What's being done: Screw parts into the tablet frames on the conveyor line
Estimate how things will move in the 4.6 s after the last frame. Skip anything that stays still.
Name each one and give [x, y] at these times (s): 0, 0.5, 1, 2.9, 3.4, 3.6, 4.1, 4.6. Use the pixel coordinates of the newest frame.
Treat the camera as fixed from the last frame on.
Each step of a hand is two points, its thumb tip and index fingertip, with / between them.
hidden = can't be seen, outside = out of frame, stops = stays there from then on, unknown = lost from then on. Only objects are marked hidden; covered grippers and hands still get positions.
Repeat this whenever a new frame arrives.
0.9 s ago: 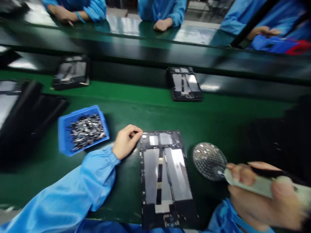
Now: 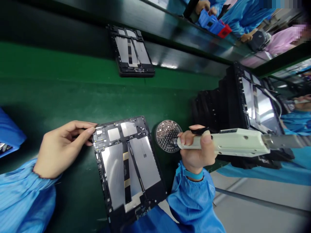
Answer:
white electric screwdriver: [231, 142] [229, 143] hidden hidden [239, 156] [228, 147] [235, 149] [229, 142]
black tablet frame: [129, 168] [132, 170] [135, 170] hidden outside stops
black tablet frame: [132, 52] [132, 52] [132, 52] [132, 52] [125, 95] [123, 110] [117, 144] [116, 145]

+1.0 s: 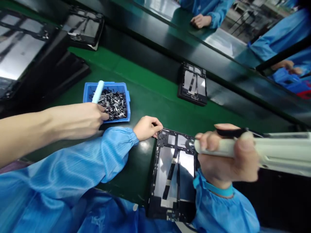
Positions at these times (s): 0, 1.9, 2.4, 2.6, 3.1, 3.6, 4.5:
white electric screwdriver: [267, 151] hidden outside [308, 209] outside [309, 207] outside
black tablet frame: [174, 175] hidden [146, 58] stops
black tablet frame: [193, 83] [193, 83] [181, 104] [175, 113] [160, 138] [163, 143] [168, 143]

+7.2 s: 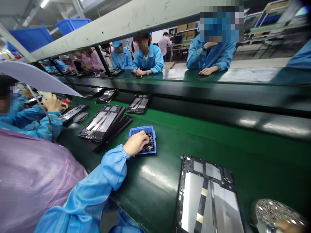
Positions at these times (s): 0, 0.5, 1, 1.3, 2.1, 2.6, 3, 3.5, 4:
white electric screwdriver: hidden outside hidden hidden outside outside outside [216, 146] [206, 144]
black tablet frame: [208, 201] [207, 211] [209, 209] [208, 204] [210, 201] [210, 201] [208, 204] [200, 220] [197, 217]
small black and silver part: hidden [186, 151] [188, 152] [191, 151] [191, 152] [190, 152] [191, 154] [192, 163] [191, 164]
left hand: [147, 141]/[148, 143] [181, 153]/[186, 152] [185, 156]/[188, 154] [190, 153]/[186, 150] [190, 152]/[188, 151] [191, 154]/[187, 151] [189, 154]/[188, 156] [188, 162]/[190, 165] [188, 162]/[191, 165]

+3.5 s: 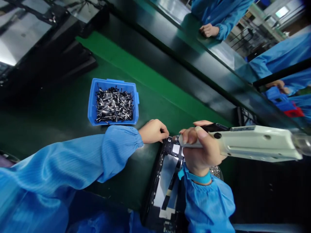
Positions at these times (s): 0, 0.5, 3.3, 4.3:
white electric screwdriver: [250, 142] [228, 135] hidden [303, 217]
black tablet frame: [168, 184] [170, 184] [139, 54] [139, 54]
black tablet frame: [247, 118] [247, 118] [199, 143] [183, 153]
left hand: [166, 136]/[167, 139] [166, 136]/[168, 139] [186, 146]/[173, 130] [172, 187]/[178, 182]
right hand: [198, 130]/[197, 126] [188, 127]/[187, 124] unknown

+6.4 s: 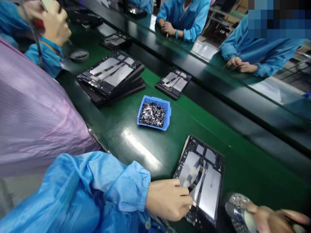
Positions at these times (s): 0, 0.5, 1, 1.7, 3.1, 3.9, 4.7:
black tablet frame: [200, 179] [196, 180] [196, 180] [196, 180] [199, 183] [209, 194] [215, 195]
small black and silver part: hidden hidden [176, 118] [190, 132] [195, 137] [201, 147] [201, 147]
left hand: [187, 213]/[181, 208] [155, 119]/[154, 119] [177, 117]/[175, 119] [190, 130]/[191, 132] [196, 137]/[194, 137] [201, 147]/[196, 146] [201, 148]/[197, 148]

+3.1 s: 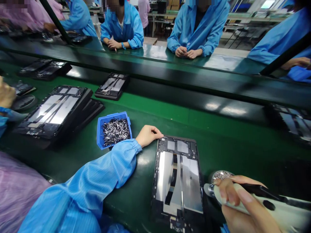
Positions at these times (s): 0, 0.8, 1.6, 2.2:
white electric screwdriver: [277, 212] outside outside [204, 142]
black tablet frame: [178, 181] [183, 192] [184, 193] [180, 204]
small black and silver part: [163, 137] [170, 143] [170, 144] [169, 149]
left hand: [164, 136]/[162, 136] [169, 144]/[167, 144] [169, 146]/[167, 146] [168, 148]/[168, 149]
right hand: [243, 191]/[238, 184] [288, 200]/[286, 194] [282, 195]/[278, 189] [177, 139]/[177, 135]

